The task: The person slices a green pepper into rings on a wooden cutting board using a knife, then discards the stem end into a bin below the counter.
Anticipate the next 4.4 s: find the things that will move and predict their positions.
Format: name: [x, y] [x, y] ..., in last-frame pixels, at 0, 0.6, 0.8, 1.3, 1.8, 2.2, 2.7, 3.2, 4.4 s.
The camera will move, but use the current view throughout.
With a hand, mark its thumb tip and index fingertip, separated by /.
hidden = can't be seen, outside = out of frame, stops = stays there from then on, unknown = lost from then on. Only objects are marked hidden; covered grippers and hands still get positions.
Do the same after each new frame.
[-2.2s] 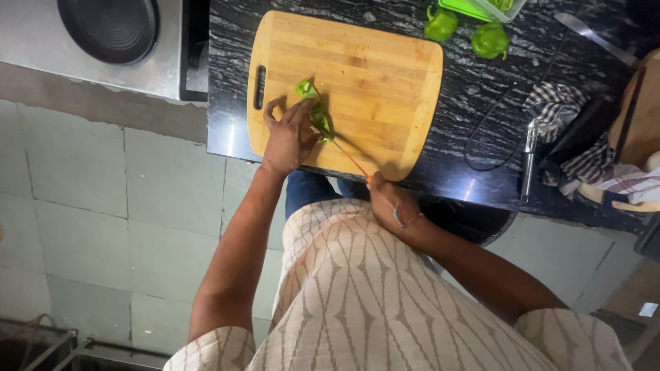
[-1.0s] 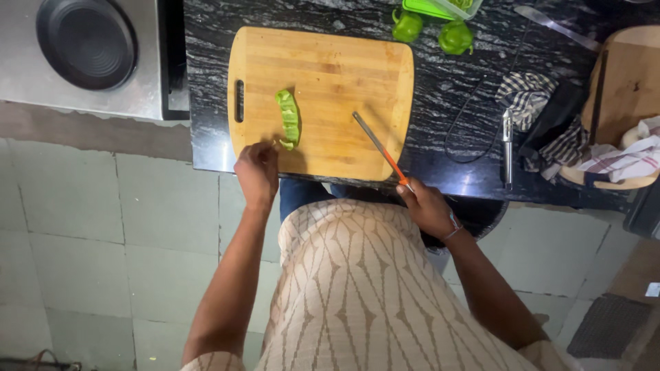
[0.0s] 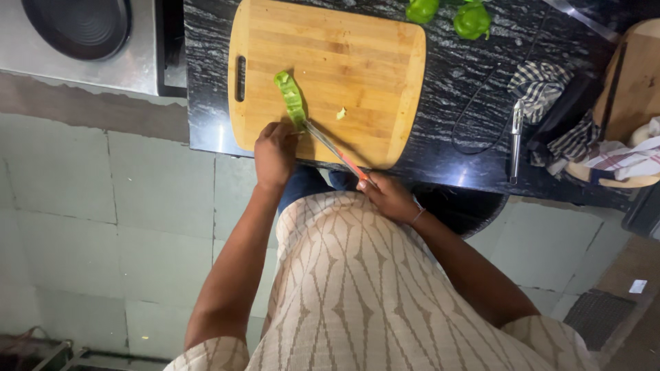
orange-handled knife: [342, 157] [337, 157] [335, 158] [332, 158] [334, 160] [343, 160] [378, 168] [329, 130] [322, 125]
small light green pepper scrap: hidden hidden hidden hidden hidden [293, 123] [329, 121] [367, 119] [367, 119]
left hand: [297, 136]/[296, 127] [301, 134]/[304, 127] [299, 134]/[303, 125] [299, 135]/[303, 127] [297, 135]/[299, 129] [288, 132]/[290, 124] [330, 141]/[327, 129] [276, 104]/[278, 94] [285, 107]/[282, 91]
right hand: [361, 184]/[364, 188] [350, 188]/[350, 194] [347, 186]/[348, 194] [346, 187]/[348, 196] [346, 187]/[349, 188] [361, 189]/[367, 186] [392, 203]/[394, 202] [346, 162]/[347, 163] [335, 156]/[338, 170]

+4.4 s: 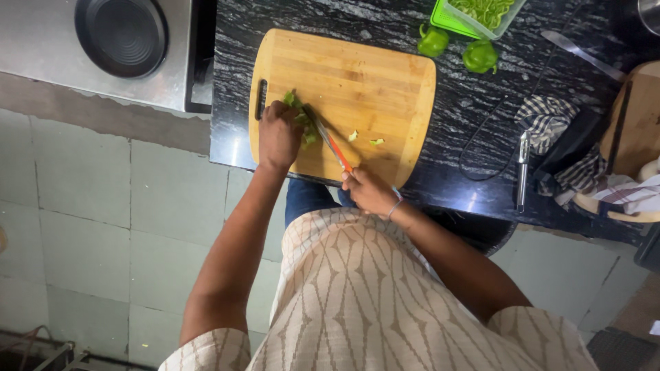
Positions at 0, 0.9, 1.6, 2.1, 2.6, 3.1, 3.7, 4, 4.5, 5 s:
orange-handled knife: [334, 147] [334, 147] [340, 151] [336, 157] [328, 158] [322, 155] [318, 158] [316, 160] [340, 162] [331, 155]
left hand: [300, 130]/[299, 115] [305, 133]/[299, 111] [303, 135]/[295, 106] [298, 127]/[300, 120] [297, 130]/[301, 121] [296, 123]/[297, 116] [290, 127]/[293, 116] [290, 127]/[292, 116] [280, 116]/[282, 105] [295, 115]/[295, 107]
right hand: [346, 177]/[349, 190] [348, 176]/[349, 184] [354, 173]/[358, 177] [347, 187]/[351, 192] [340, 187]/[341, 196] [330, 183]/[335, 198] [327, 185]/[331, 198] [325, 185]/[327, 200] [352, 193]/[354, 205] [338, 181]/[341, 193]

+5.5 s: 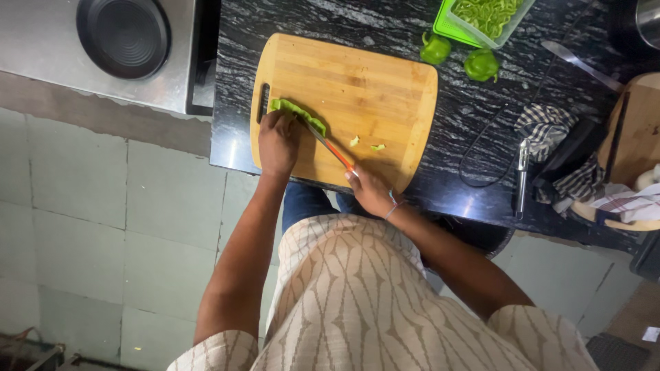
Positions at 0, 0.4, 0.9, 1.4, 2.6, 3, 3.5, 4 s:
orange-handled knife: [332, 148] [338, 147] [328, 147] [327, 147] [381, 148] [398, 146] [341, 168] [339, 163]
thin pepper sliver: hidden hidden hidden hidden [307, 138] [363, 117] stops
left hand: [296, 124]/[293, 118] [292, 122]/[291, 117] [289, 126]/[288, 119] [287, 127]/[288, 123] [311, 143]/[309, 138] [290, 129]/[276, 117] [278, 127]/[276, 126] [281, 144]/[285, 136]
right hand: [348, 174]/[353, 173] [359, 178]/[367, 171] [347, 175]/[354, 172] [345, 169]/[354, 163] [391, 188]/[394, 184] [401, 187]/[403, 184] [355, 195]/[361, 192] [353, 188]/[359, 187]

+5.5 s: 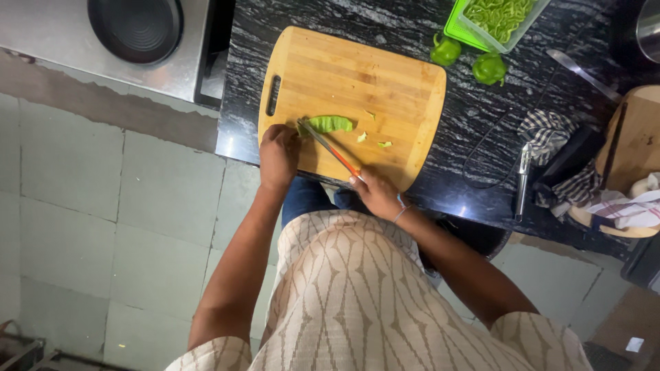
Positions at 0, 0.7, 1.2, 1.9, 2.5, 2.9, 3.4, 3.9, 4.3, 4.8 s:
orange-handled knife: [336, 154] [331, 157] [332, 157] [332, 161] [321, 162] [313, 157] [313, 156] [339, 176] [410, 174] [412, 150]
long green pepper piece: [326, 124] [321, 111] [323, 112] [326, 115] [327, 113] [327, 117] [327, 120] [330, 121] [330, 116] [311, 115]
left hand: [298, 140]/[295, 132] [302, 142]/[301, 135] [302, 144]/[302, 137] [300, 145]/[303, 137] [298, 143]/[302, 137] [295, 143]/[300, 134] [301, 144]/[299, 132] [282, 135]/[280, 132] [305, 123]/[292, 114] [315, 117]/[300, 97]
right hand: [353, 178]/[358, 176] [347, 182]/[353, 179] [349, 183]/[355, 179] [345, 190]/[346, 198] [326, 188]/[328, 197] [320, 183]/[324, 195] [321, 184]/[323, 193] [354, 204]/[359, 210] [410, 211]/[408, 218] [410, 185]/[410, 186]

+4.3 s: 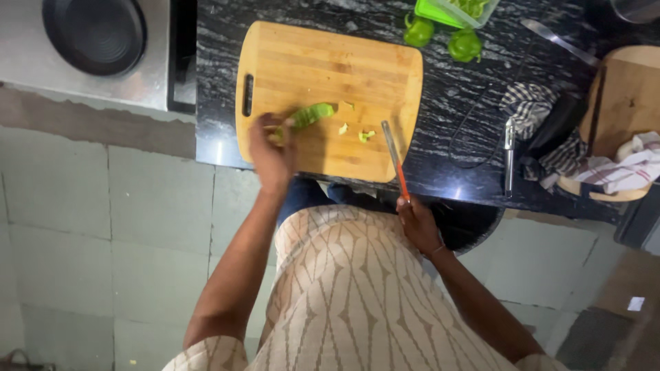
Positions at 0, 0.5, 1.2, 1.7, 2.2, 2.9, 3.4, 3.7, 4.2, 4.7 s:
orange-handled knife: [397, 165] [396, 141] [398, 130] [399, 135] [398, 136] [396, 141] [340, 130] [327, 143] [324, 123] [311, 120]
long green pepper piece: [309, 114] [291, 115] [290, 109] [285, 108] [287, 101] [295, 101] [296, 100] [295, 106] stops
left hand: [285, 123]/[271, 116] [294, 117]/[277, 97] [285, 100]/[273, 86] [273, 102]/[276, 95] [277, 113]/[281, 106] [292, 103]/[294, 94] [296, 110]/[293, 94] [295, 116]/[290, 103] [295, 113]/[293, 96] [296, 111]/[297, 100]
right hand: [400, 202]/[399, 209] [397, 176]/[398, 177] [399, 170]/[399, 175] [401, 172]/[397, 177] [400, 175]/[396, 180] [398, 179]/[395, 183] [352, 164]/[353, 167] [338, 173]/[343, 164] [339, 158]/[346, 155] [327, 151]/[333, 146]

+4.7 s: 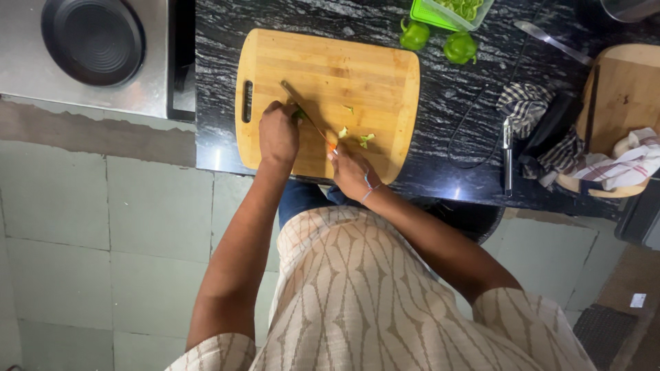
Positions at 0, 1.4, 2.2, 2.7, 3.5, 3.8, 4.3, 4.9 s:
orange-handled knife: [315, 126] [320, 134] [334, 143] [322, 137] [328, 144] [318, 138] [330, 147] [318, 141]
left hand: [299, 118]/[299, 107] [295, 116]/[293, 111] [295, 118]/[290, 105] [293, 117]/[290, 106] [292, 119]/[289, 111] stops
right hand: [331, 157]/[337, 152] [335, 163]/[343, 161] [351, 177]/[360, 173] [338, 166]/[344, 164] [349, 173]/[357, 169] [338, 166]/[348, 162] [351, 173]/[355, 163] [337, 168]/[346, 167]

